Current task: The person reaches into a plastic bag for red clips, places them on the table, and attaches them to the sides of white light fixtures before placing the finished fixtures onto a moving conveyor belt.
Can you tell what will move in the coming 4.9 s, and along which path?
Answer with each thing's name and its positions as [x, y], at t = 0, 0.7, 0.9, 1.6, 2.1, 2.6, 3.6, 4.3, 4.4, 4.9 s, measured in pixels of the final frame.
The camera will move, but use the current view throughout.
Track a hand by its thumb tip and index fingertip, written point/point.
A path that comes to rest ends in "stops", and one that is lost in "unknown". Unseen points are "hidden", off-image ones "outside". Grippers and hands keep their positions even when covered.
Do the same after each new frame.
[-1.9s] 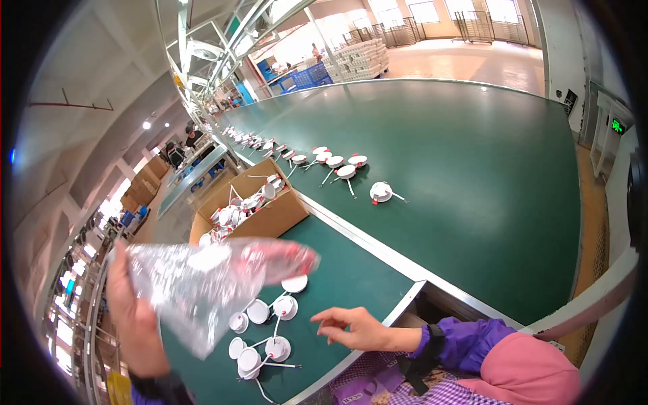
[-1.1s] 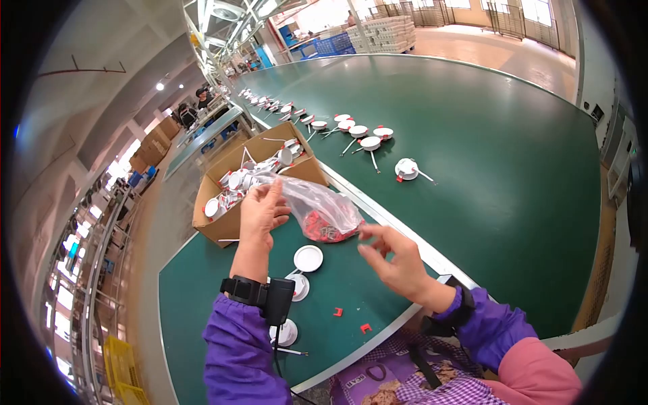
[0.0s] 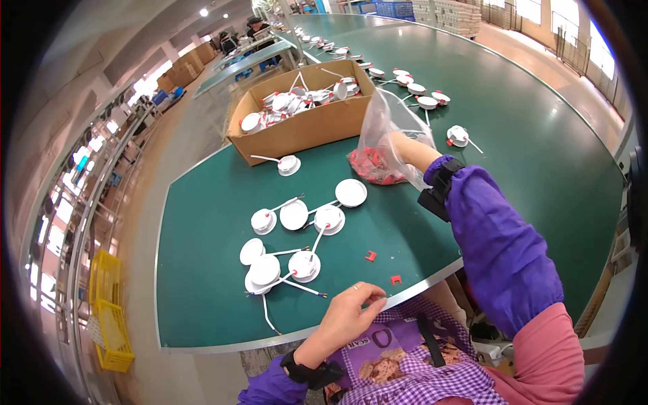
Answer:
clear plastic bag of red clips: [389, 147] [391, 166] [390, 166] [391, 175] [394, 175] [396, 175] [388, 172] [392, 172] [393, 173] [397, 173]
handful of red clips: hidden hidden hidden hidden hidden hidden hidden [412, 170] [414, 172] [435, 221]
left hand: [383, 302]/[381, 293] [362, 304]/[358, 299] stops
right hand: [386, 164]/[384, 159] [384, 174]/[377, 167] [374, 173]/[369, 166] [371, 178]/[367, 170] [372, 174]/[370, 168] [374, 166]/[372, 161] [379, 181]/[373, 170] [404, 157]/[401, 157] [404, 158]/[401, 158] [419, 202]/[419, 212]

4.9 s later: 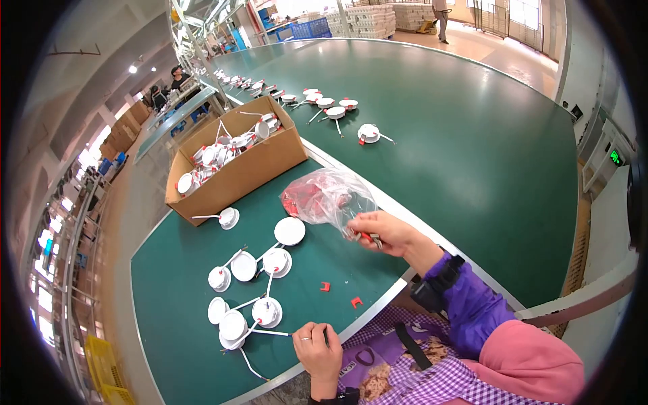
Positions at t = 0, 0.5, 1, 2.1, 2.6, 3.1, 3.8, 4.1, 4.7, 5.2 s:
white round light fixture with cable: [276, 262] [276, 262] [279, 261] [258, 270] [311, 315] [310, 317] [316, 314] [336, 317] [334, 322] [333, 323]
handful of red clips: [369, 238] [347, 256] [345, 257] [353, 260] stops
red spring clip: hidden hidden hidden hidden hidden [366, 252] [367, 252] [351, 273] [338, 306] [339, 305]
left hand: [327, 328]/[323, 328] [322, 316]/[313, 308] [285, 270]/[274, 242] [275, 282]/[246, 256] [310, 315]/[302, 303] [304, 321]/[304, 310] [318, 319]/[311, 305] [341, 321]/[331, 309] [344, 322]/[334, 312] [348, 322]/[337, 312]
right hand: [349, 224]/[353, 233] [345, 261]/[349, 256] [342, 262]/[346, 258] [346, 257]/[347, 254] [362, 247]/[354, 230] [372, 251]/[371, 244] [374, 250]/[375, 245] [359, 275]/[356, 271] [352, 313]/[348, 307] [356, 315]/[348, 311]

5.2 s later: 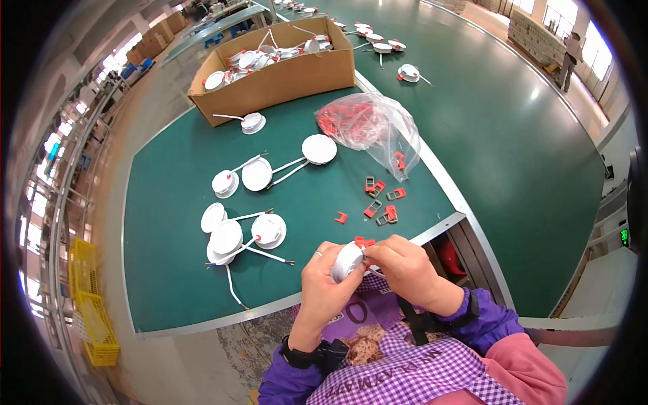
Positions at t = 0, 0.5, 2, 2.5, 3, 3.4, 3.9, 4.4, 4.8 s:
white round light fixture with cable: [348, 262] [349, 274] [336, 262] [330, 249] [328, 253] [330, 251] [329, 252] [324, 254] [320, 252]
red spring clip: [361, 243] [362, 257] hidden hidden hidden hidden hidden hidden hidden
red spring clip: hidden hidden [371, 223] [369, 230] [367, 238] [365, 245] [364, 246] [365, 246] [371, 233]
left hand: [364, 265]/[355, 250] [360, 281]/[353, 266] [309, 264]/[316, 252] [305, 258]/[310, 244] [305, 264]/[310, 249] [306, 266]/[311, 250] [305, 264]/[309, 250] [303, 262]/[309, 248] [313, 261]/[308, 243]
right hand: [375, 261]/[370, 252] [368, 276]/[364, 245] [373, 240]/[377, 229] [376, 243]/[381, 236] [375, 244]/[381, 238] [374, 251]/[380, 243] [373, 253]/[380, 247] [373, 251]/[382, 247] [380, 236]/[381, 235]

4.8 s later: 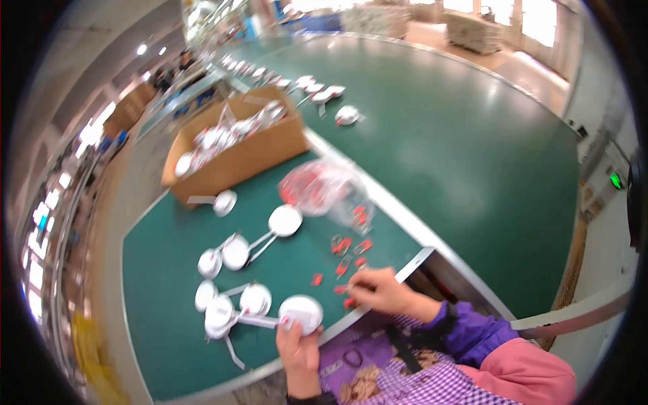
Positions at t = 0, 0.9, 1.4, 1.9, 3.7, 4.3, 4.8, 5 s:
white round light fixture with cable: [300, 314] [320, 308] [332, 318] [345, 326] [413, 140] stops
white round light fixture with cable: [255, 300] [255, 300] [255, 300] [255, 300] [280, 304] [321, 317] [315, 312] [317, 310]
red spring clip: [342, 290] [316, 296] [329, 303] [351, 303] hidden hidden hidden hidden
red spring clip: hidden [360, 266] [360, 266] [360, 266] [365, 269] [364, 266] [410, 178] [452, 86]
left hand: [296, 323]/[289, 307] [317, 318]/[306, 309] [328, 330]/[318, 317] [350, 335]/[337, 313] [270, 312]/[255, 307] [315, 317]/[307, 301] [312, 319]/[296, 313] [316, 316]/[295, 304]
right hand: [350, 290]/[352, 289] [329, 311]/[325, 302] [338, 314]/[335, 299] [360, 314]/[352, 295] [364, 272]/[371, 269] [366, 271]/[372, 267] [415, 188]/[417, 190] [454, 90]/[458, 98]

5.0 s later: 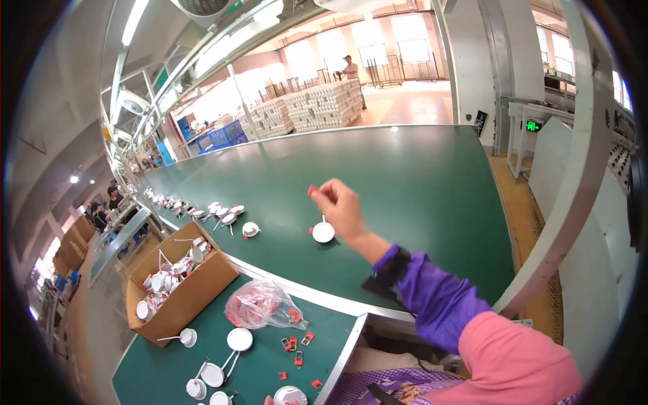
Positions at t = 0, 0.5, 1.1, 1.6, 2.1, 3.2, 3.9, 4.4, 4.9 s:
white round light fixture with cable: [290, 397] [286, 393] [286, 401] [299, 395] [306, 390] [321, 386] [339, 225] stops
white round light fixture with cable: [239, 339] [239, 339] [239, 339] [239, 339] [239, 339] [239, 339] [237, 332] [236, 383] [284, 399]
red spring clip: [312, 190] [298, 262] [284, 348] [295, 379] [298, 377] [314, 367] hidden hidden hidden
red spring clip: [307, 339] [307, 339] [307, 339] [307, 339] [307, 339] [307, 339] hidden hidden [291, 384]
left hand: [292, 402]/[272, 398] [291, 402]/[276, 398] outside/[282, 398] [298, 396]/[284, 391] [307, 389]/[291, 384] [324, 390]/[305, 378] [238, 345]/[233, 328] [238, 389]/[228, 379] [288, 402]/[279, 399]
right hand: [316, 192]/[322, 196] [195, 278]/[193, 265] [289, 352]/[292, 347] [307, 382]/[305, 377] [311, 384]/[308, 379] [322, 371]/[312, 361] [307, 346]/[307, 343] [319, 342]/[316, 340] [300, 384]/[298, 380]

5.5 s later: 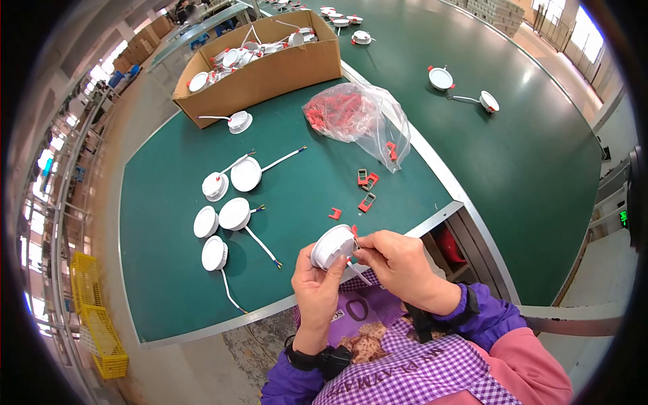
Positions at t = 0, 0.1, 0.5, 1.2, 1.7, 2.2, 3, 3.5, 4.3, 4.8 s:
white round light fixture with cable: [333, 247] [336, 249] [335, 248] [338, 248] [341, 275] [320, 272] [334, 250] [329, 246] [344, 264] [425, 184]
red spring clip: [354, 233] [354, 233] [355, 233] [357, 230] [364, 257] [319, 247] hidden hidden hidden hidden
red spring clip: [367, 202] [367, 202] [367, 202] [367, 202] [367, 202] [366, 204] [343, 224] [347, 230] [368, 244] hidden
left hand: [343, 257]/[328, 242] [345, 259]/[332, 244] [346, 258]/[330, 244] [346, 259]/[332, 244] [350, 288]/[336, 263] [321, 276]/[307, 247] [330, 256]/[321, 238] [337, 256]/[322, 243] [352, 280]/[342, 251] [337, 258]/[318, 215]
right hand: [360, 253]/[365, 244] [362, 252]/[366, 244] [364, 251]/[365, 242] [366, 247]/[368, 237] [368, 274]/[364, 244] [375, 215]/[370, 200] [354, 232]/[357, 227] [358, 247]/[359, 237] [371, 262]/[367, 234] [449, 183]/[451, 166]

